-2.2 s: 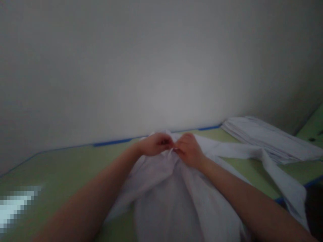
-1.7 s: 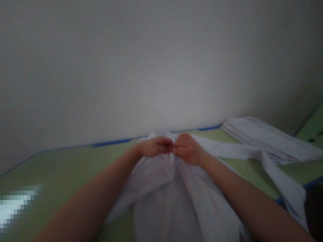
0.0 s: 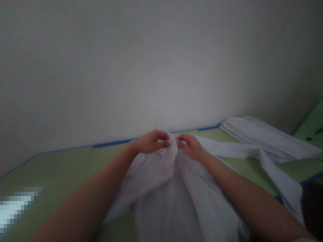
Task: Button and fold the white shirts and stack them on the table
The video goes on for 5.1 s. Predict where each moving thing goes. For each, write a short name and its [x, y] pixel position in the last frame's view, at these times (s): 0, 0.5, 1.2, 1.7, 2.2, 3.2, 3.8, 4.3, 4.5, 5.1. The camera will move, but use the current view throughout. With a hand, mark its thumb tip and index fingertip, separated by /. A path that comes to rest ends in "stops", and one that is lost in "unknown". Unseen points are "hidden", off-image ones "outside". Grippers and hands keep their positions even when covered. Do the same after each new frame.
white long-sleeved shirt: [178, 188] [178, 188] [183, 194] [184, 194] [189, 191] [179, 188] [182, 189] stops
left hand: [170, 145]/[169, 146] [173, 155]/[172, 148] [171, 151]/[164, 151] [167, 147]/[160, 149] [186, 160]/[196, 143] [159, 145]/[164, 144] [168, 151]/[172, 147] [173, 155]/[170, 150] [174, 157]/[169, 153] [168, 155]/[164, 151]

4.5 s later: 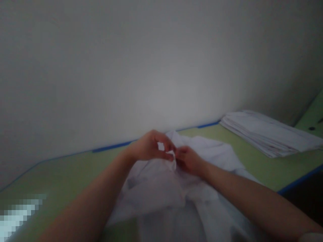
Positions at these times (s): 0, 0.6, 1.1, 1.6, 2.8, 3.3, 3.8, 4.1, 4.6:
left hand: [172, 159]/[167, 155] [166, 158]/[162, 154] [173, 151]/[170, 149] [171, 148]/[173, 142] [174, 144]/[171, 140] [173, 146]/[172, 144] [173, 149]/[173, 147] [175, 151]/[173, 149] [175, 147]/[171, 143]
right hand: [174, 155]/[173, 158] [178, 153]/[173, 147] [177, 154]/[178, 153] [173, 151]/[175, 150] [177, 144]/[176, 144] [177, 147]/[177, 146] [180, 148]/[178, 149] stops

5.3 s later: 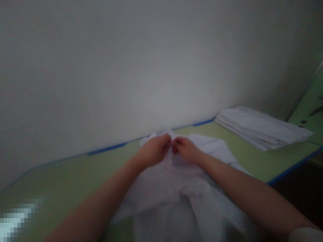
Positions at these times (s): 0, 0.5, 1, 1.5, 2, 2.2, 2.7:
white long-sleeved shirt: [178, 189] [178, 188] [178, 188] [178, 188] [185, 192] [188, 194] [170, 181]
left hand: [169, 146]/[169, 145] [170, 148]/[168, 144] [169, 146]/[170, 142] [160, 140]/[156, 139] [125, 209]/[138, 186] [129, 188]/[133, 179] [154, 145]/[155, 139]
right hand: [172, 145]/[173, 149] [171, 146]/[174, 149] [171, 143]/[173, 147] [178, 157]/[167, 142] unknown

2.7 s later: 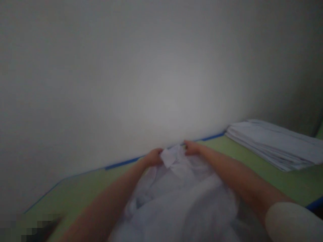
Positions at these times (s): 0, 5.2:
white long-sleeved shirt: [182, 200] [181, 230]
left hand: [165, 160]/[166, 154] outside
right hand: [187, 154]/[183, 144] [108, 206]/[103, 206]

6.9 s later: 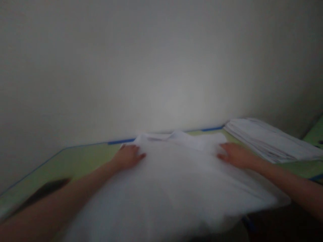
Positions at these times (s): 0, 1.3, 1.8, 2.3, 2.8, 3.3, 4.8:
white long-sleeved shirt: [181, 187] [177, 179] [179, 188] [177, 186] [175, 183] [168, 175] [176, 175]
left hand: [145, 157]/[143, 150] [128, 147]/[132, 147] unknown
right hand: [219, 157]/[218, 148] [217, 137]/[215, 134] [233, 141]/[239, 141] unknown

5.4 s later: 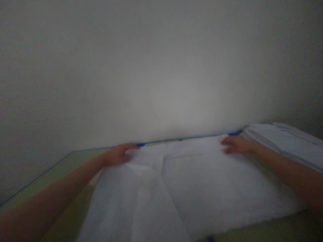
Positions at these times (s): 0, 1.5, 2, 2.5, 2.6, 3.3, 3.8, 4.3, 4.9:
white long-sleeved shirt: [179, 187] [177, 184] [177, 180] [175, 181] [175, 180] [176, 181] [167, 183] [163, 186] [167, 184]
left hand: [128, 158]/[139, 150] [131, 145]/[130, 148] [125, 148]/[126, 150] [127, 147]/[126, 148] [128, 147]/[127, 147] [171, 158]/[173, 160] [141, 154]/[147, 154] [137, 176]/[149, 171] [134, 150]/[145, 147]
right hand: [227, 150]/[222, 143] [223, 134]/[223, 133] [224, 134]/[223, 131] [225, 139]/[223, 136] [226, 140]/[224, 138] [235, 144]/[229, 135] [199, 155]/[195, 146] [160, 227]/[164, 208] [212, 144]/[207, 141]

